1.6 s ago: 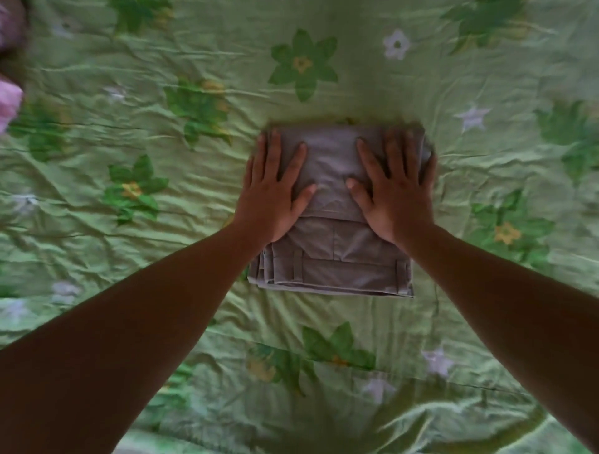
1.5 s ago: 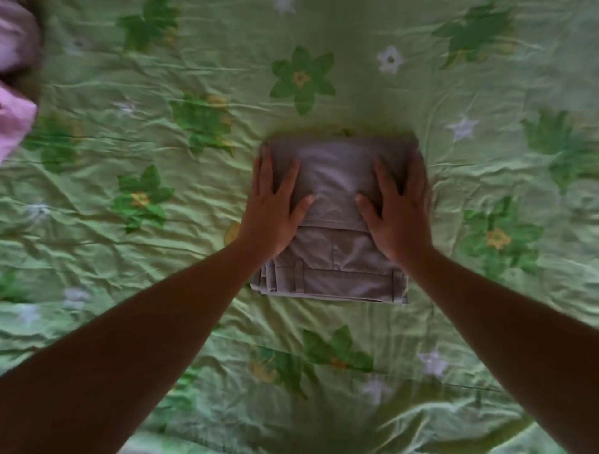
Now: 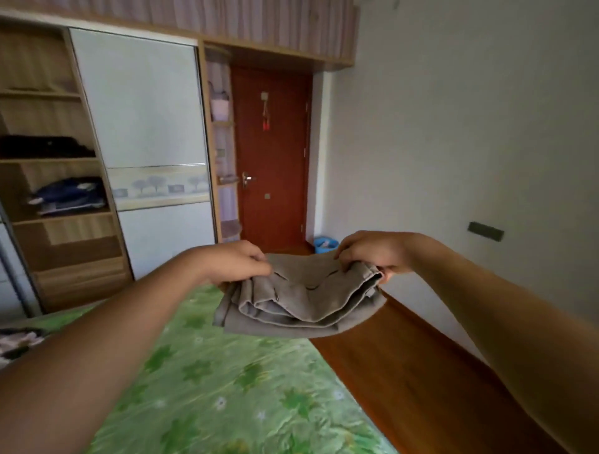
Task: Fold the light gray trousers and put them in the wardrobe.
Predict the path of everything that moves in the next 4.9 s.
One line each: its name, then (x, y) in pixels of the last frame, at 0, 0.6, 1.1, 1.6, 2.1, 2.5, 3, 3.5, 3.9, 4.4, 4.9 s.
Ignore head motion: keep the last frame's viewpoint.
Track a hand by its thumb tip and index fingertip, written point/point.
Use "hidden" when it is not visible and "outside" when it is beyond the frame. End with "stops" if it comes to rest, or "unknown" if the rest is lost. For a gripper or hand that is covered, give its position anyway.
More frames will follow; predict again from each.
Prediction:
light gray trousers: (301, 295) outside outside outside (545, 201) (472, 180) (386, 168) (324, 161) (289, 160) (248, 162) (212, 165)
left hand: (272, 269)/(270, 274) (560, 257)/(543, 255) outside outside (521, 191)/(512, 196) (449, 176)/(443, 180) (368, 167)/(364, 171) (308, 159)/(303, 162) (278, 159)/(272, 162) (239, 161)/(233, 164) (205, 164)/(200, 166)
right hand: (342, 265)/(335, 267) outside outside outside (561, 189)/(556, 186) (473, 173)/(470, 171) (384, 163)/(381, 163) (323, 156)/(321, 157) (289, 155)/(284, 157) (247, 157)/(244, 159) (209, 158)/(206, 159)

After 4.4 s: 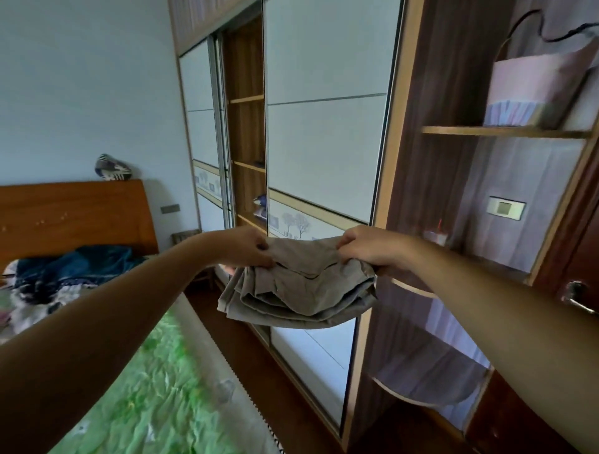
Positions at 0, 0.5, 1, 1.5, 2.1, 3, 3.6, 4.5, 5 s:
light gray trousers: (299, 282) (296, 232) (266, 219) (222, 190) (215, 174) (243, 147) (267, 157) (271, 161) (250, 152)
left hand: (276, 260)/(266, 259) (275, 226)/(265, 228) (248, 216)/(239, 219) (208, 187)/(202, 188) (205, 170)/(201, 171) (247, 145)/(250, 144) (271, 155)/(275, 155) (277, 161)/(284, 160) (255, 152)/(261, 150)
right hand: (342, 256)/(342, 258) (315, 214)/(309, 216) (280, 202)/(278, 207) (234, 180)/(233, 183) (226, 165)/(225, 168) (264, 143)/(265, 145) (290, 154)/(293, 159) (281, 159)/(294, 162) (263, 153)/(271, 153)

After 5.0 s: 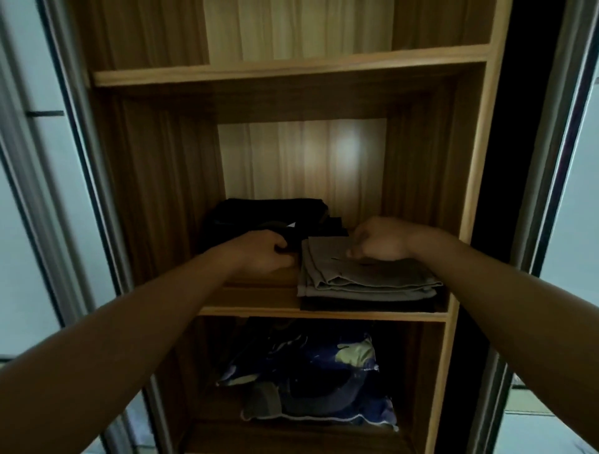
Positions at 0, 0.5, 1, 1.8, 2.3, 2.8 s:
white sliding wardrobe door: (75, 211) (75, 211) (72, 208) (138, 215) (201, 214) (261, 215)
left hand: (297, 257)/(289, 242) (153, 272)/(156, 261) (126, 282)/(105, 250) (220, 291)/(218, 265) (325, 313)/(342, 248) (389, 315)/(434, 251)
right hand: (345, 254)/(351, 246) (196, 229)/(219, 227) (82, 173)/(77, 147) (199, 161)/(186, 94) (354, 152)/(344, 81) (471, 139)/(464, 76)

